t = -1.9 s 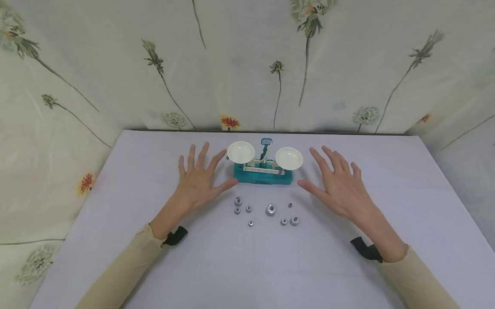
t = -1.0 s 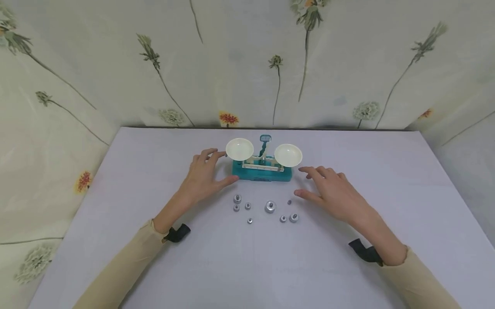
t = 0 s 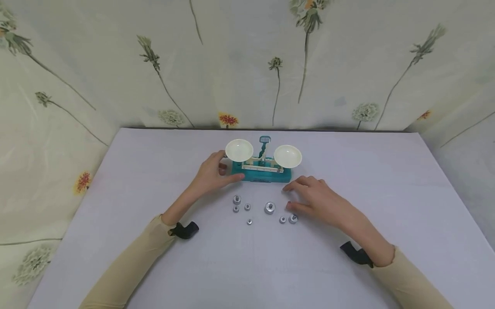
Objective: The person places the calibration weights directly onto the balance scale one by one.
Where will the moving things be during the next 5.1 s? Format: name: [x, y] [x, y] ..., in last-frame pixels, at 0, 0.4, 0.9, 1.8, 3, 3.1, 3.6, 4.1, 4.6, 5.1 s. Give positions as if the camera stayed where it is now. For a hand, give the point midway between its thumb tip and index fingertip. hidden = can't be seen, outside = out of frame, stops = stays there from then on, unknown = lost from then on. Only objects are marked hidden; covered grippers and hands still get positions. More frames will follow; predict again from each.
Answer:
right hand: [294, 198] [294, 201] [294, 204] [296, 203] [300, 181] [301, 179] [300, 171] [299, 166] [294, 162] [293, 158]

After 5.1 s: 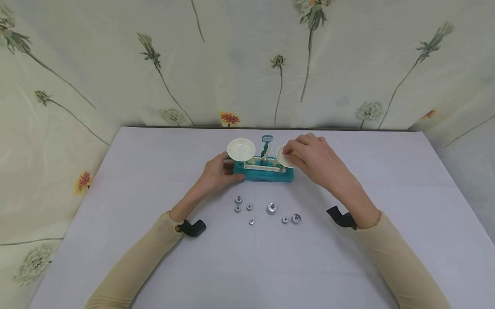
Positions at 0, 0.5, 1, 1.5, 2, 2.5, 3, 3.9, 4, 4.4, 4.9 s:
right hand: [295, 158] [294, 157] [294, 156] [293, 157] [291, 167] [283, 188] [283, 199] [277, 209] stops

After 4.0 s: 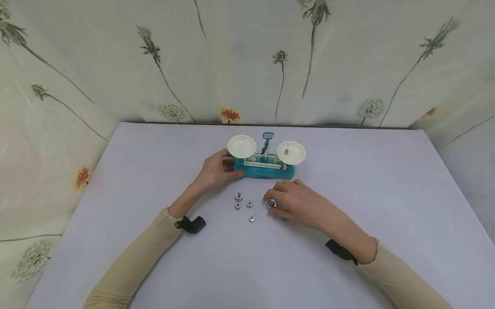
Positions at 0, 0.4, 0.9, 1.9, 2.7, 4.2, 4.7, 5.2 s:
large silver calibration weight: [272, 204] [272, 204] [272, 204] [272, 205] [275, 203] [288, 176] [291, 168] [296, 157]
right hand: [277, 207] [278, 207] [278, 207] [278, 208] [280, 207] [291, 180] [295, 172] [300, 162]

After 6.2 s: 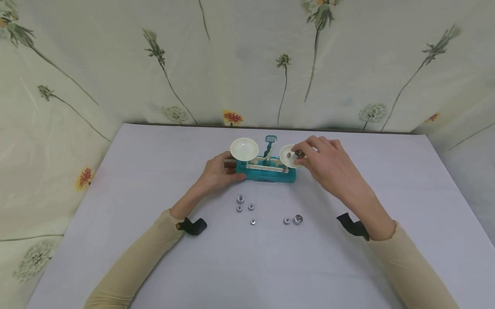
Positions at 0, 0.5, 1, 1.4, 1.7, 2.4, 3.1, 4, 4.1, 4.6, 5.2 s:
right hand: [304, 159] [303, 157] [303, 156] [302, 155] [302, 155] [301, 155] [302, 153] [302, 163] [302, 164] [301, 171] [298, 187]

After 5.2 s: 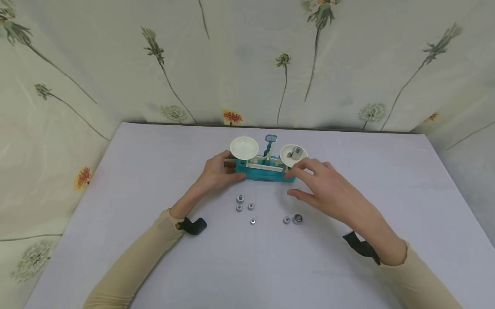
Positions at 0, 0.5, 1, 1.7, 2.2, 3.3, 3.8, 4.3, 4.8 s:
small silver calibration weight: [286, 220] [286, 220] [286, 220] hidden hidden [286, 209] [287, 205] [287, 200] [288, 199]
right hand: [297, 187] [293, 196] [289, 208] [287, 209] [287, 205] [287, 204] [291, 205] [294, 204] [294, 202]

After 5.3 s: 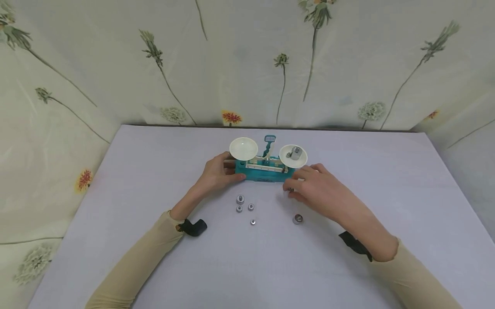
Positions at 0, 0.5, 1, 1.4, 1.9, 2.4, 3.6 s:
small silver calibration weight: [291, 191] [293, 185] [295, 180] [296, 172] [296, 168] [295, 163] [293, 159]
right hand: [298, 194] [299, 187] [301, 182] [302, 175] [303, 170] [301, 166] [300, 161]

